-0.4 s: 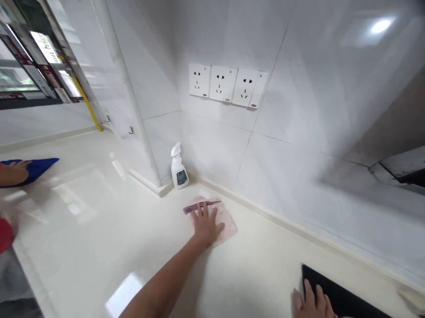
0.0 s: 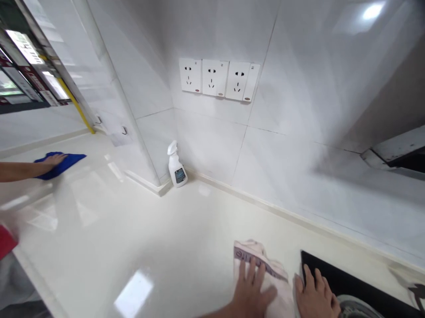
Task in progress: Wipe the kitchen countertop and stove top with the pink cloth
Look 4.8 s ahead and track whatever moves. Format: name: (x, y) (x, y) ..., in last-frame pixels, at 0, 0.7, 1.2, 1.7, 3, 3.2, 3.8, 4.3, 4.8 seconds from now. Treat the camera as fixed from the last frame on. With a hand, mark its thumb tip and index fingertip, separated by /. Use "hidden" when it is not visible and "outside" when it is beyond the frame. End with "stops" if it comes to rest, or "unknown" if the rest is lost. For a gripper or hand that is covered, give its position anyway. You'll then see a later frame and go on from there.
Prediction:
pink cloth with purple stripe: (262, 279) (274, 274) (233, 221) (182, 233) (223, 303) (182, 283) (259, 273) (265, 301) (279, 242)
left hand: (270, 316)/(273, 289) (294, 314)/(292, 277) (243, 226)/(237, 211) (192, 233)/(186, 219) outside/(233, 296) (184, 298)/(191, 275) (257, 286)/(256, 268) outside/(278, 295) (294, 263)/(292, 246)

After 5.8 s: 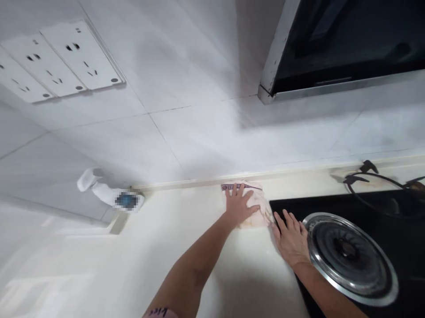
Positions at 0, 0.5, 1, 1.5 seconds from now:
pink cloth with purple stripe: (246, 204) (187, 208) (233, 249) (205, 277)
left hand: (259, 207)/(252, 192) (195, 204)/(188, 195) (245, 261)/(237, 236) (217, 275)/(213, 256)

